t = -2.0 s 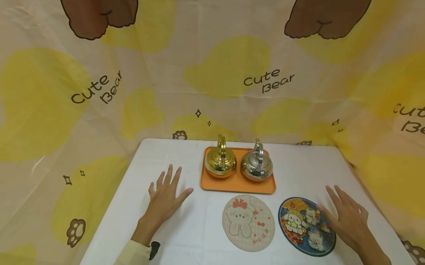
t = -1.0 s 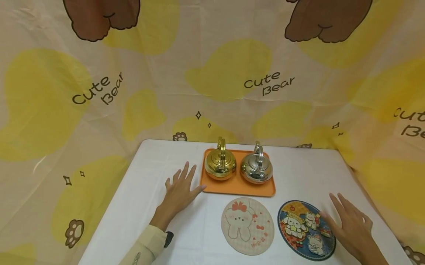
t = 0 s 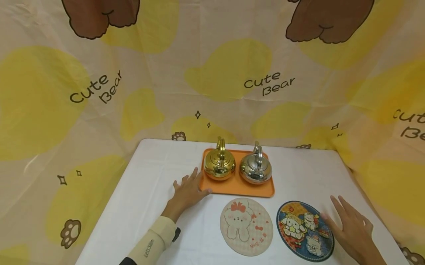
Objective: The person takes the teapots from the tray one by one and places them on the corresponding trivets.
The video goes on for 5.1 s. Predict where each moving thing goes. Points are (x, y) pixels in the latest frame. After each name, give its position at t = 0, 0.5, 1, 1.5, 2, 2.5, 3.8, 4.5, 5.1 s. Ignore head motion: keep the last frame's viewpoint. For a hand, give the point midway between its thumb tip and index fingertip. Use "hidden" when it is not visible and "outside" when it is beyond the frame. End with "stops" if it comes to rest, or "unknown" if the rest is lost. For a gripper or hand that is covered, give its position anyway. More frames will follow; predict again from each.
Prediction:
right hand: (326, 204) (325, 204) (323, 204) (317, 201) (306, 190) (302, 180) (268, 169) (254, 166) (239, 165)

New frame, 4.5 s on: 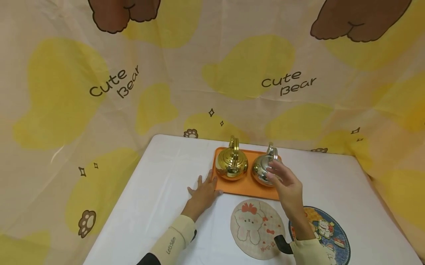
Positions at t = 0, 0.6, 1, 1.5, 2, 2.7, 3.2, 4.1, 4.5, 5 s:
right hand: (269, 169) (253, 166) (244, 164) (236, 163) (232, 160) (229, 158) (230, 157) (232, 158) (234, 159) (235, 161)

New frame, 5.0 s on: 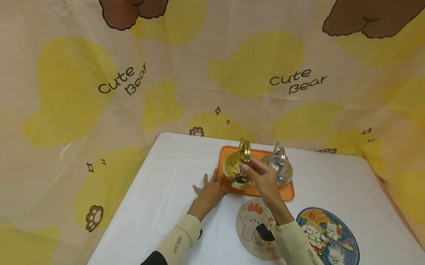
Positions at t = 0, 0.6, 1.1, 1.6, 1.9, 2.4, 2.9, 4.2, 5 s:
gold teapot: (238, 167) (240, 170) (244, 173) (249, 178) (252, 181) (258, 188) (261, 196) (267, 210) (267, 216)
right hand: (242, 160) (246, 165) (251, 171) (258, 177) (262, 181) (268, 189) (271, 197) (277, 213) (275, 218)

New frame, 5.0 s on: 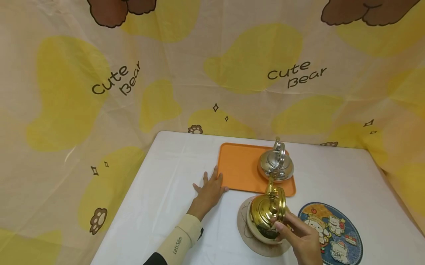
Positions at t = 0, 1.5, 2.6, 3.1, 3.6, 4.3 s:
right hand: (275, 216) (283, 219) (301, 190) (296, 177) (291, 167) (284, 162)

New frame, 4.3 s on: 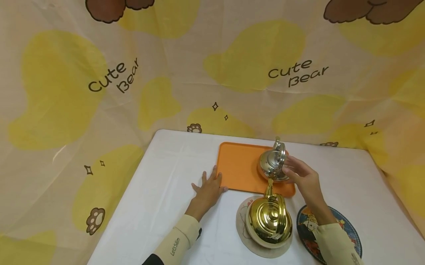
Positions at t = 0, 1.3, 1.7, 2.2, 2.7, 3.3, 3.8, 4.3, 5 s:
silver teapot: (275, 163) (275, 163) (276, 165) (280, 163) (285, 163) (292, 166) (299, 172) (308, 177) (315, 186)
right hand: (284, 162) (280, 161) (281, 161) (287, 161) (294, 161) (303, 165) (311, 171) (322, 179) (331, 190)

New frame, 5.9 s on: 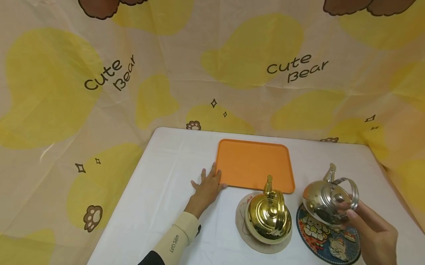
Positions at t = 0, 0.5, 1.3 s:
silver teapot: (327, 200) (333, 210) (333, 220)
right hand: (347, 205) (354, 215) (352, 224)

